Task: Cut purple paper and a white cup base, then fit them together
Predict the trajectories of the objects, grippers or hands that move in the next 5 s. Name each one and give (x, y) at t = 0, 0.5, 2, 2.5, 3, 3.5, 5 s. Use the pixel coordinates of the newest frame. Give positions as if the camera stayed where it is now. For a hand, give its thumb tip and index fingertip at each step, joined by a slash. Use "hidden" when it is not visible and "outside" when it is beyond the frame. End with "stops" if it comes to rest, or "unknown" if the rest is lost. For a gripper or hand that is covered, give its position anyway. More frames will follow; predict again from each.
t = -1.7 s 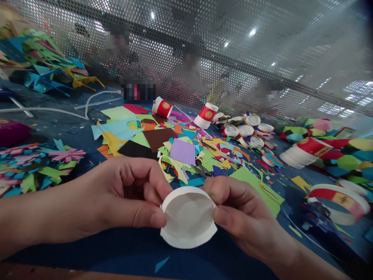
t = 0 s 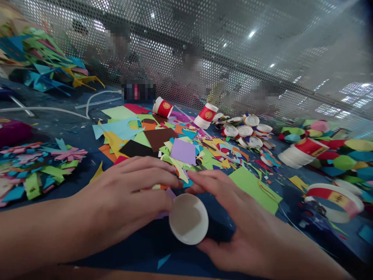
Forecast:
white paper cup base: (188, 219) (211, 229) (211, 229) (211, 229) (211, 229) (211, 229) (208, 225)
purple paper strip with rounded end: (161, 215) (161, 215) (206, 251) (222, 262) (133, 238) (136, 206) hidden
small purple paper rectangle: hidden (249, 204) (249, 204) (249, 204) (249, 204) (245, 202) (207, 226)
left hand: (167, 196)/(173, 207) (132, 205)/(141, 178) (195, 246)/(208, 238) (217, 269)/(227, 248) (123, 224)/(125, 222) (127, 209)/(132, 197) (191, 253)/(207, 196)
right hand: (200, 231)/(187, 176) outside/(223, 241) (218, 274)/(226, 275) (243, 264)/outside (301, 239)/(290, 226) (247, 201)/(254, 209) (203, 241)/(203, 221)

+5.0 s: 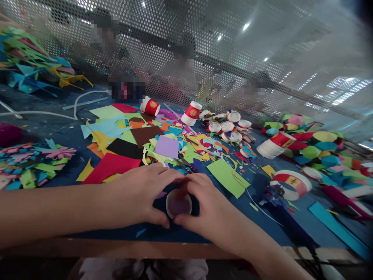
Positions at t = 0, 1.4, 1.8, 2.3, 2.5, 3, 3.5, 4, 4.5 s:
small purple paper rectangle: (180, 206) (176, 204) (176, 199) (173, 200) (177, 202) (177, 202) (174, 202) (176, 202) (179, 203)
left hand: (166, 227)/(182, 183) (170, 216)/(193, 178) (159, 227)/(173, 200) (164, 264)/(175, 207) (162, 266)/(177, 209) (162, 253)/(176, 211) (163, 257)/(177, 212) (143, 269)/(175, 211) outside/(174, 213)
right hand: (176, 217)/(176, 202) (185, 194)/(178, 204) (169, 250)/(171, 209) (171, 250)/(174, 211) (182, 240)/(178, 209) (180, 243)/(174, 208) (181, 242)/(174, 210) (170, 262)/(173, 210) (172, 261)/(175, 206)

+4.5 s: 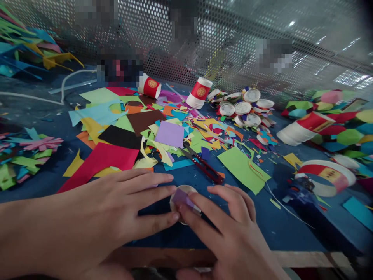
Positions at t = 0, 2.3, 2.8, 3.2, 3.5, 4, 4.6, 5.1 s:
purple paper strip with rounded end: hidden hidden hidden hidden hidden (122, 201) (167, 192) (174, 196)
left hand: outside/(178, 215) outside/(181, 212) outside/(181, 215) outside/(181, 214) outside/(181, 217) (114, 197)/(116, 187) (162, 187)/(158, 188) (168, 194)/(168, 195)
right hand: (176, 269)/(180, 204) (201, 222)/(181, 210) (193, 224)/(180, 208) (194, 234)/(181, 208) (186, 242)/(178, 207) (200, 245)/(193, 205) (195, 238)/(185, 204) (190, 246)/(184, 211)

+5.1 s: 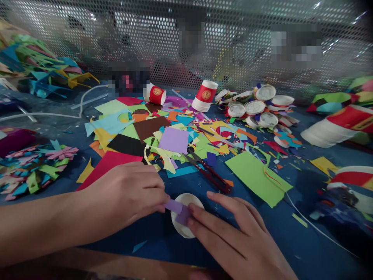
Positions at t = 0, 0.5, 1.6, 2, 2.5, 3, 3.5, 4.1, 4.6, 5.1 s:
purple paper strip with rounded end: (174, 206) (179, 211) (174, 208) (176, 207) (180, 207) (177, 208) (173, 204) (173, 202) (170, 200) (174, 203)
small purple paper rectangle: (184, 217) (185, 219) (183, 218) (186, 215) (185, 214) (183, 214) (181, 212) (180, 211) stops
left hand: (168, 203)/(169, 204) (169, 206)/(172, 208) (184, 215)/(187, 185) (171, 230)/(172, 210) (173, 260)/(174, 216) (179, 229)/(178, 201) (177, 211)/(177, 191) (167, 193)/(175, 188) (166, 193)/(175, 188) (173, 210)/(188, 183)
right hand: (192, 262)/(186, 222) (187, 266)/(182, 217) (205, 248)/(187, 219) outside/(193, 226) outside/(186, 216) (186, 260)/(186, 221) (179, 271)/(183, 217) (198, 246)/(181, 217) (194, 242)/(180, 213) (189, 267)/(186, 215)

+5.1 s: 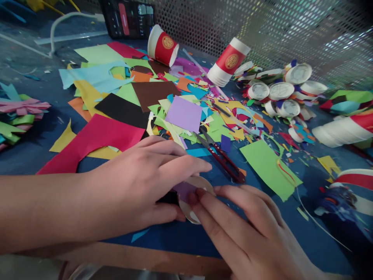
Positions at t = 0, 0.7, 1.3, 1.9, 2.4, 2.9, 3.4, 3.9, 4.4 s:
purple paper strip with rounded end: (182, 189) (185, 190) (182, 189) (179, 186) (183, 188) (182, 187) (179, 191) hidden (255, 279)
left hand: (181, 196)/(207, 170) (183, 200)/(206, 169) (181, 194)/(203, 171) (179, 174)/(188, 177) (175, 171)/(189, 175) (178, 173)/(191, 171) (176, 177)/(192, 171) unknown
right hand: (201, 263)/(194, 202) (226, 232)/(195, 202) (218, 236)/(195, 196) (198, 247)/(187, 198) (201, 184)/(206, 193) (194, 187)/(199, 192) (197, 196)/(201, 206) unknown

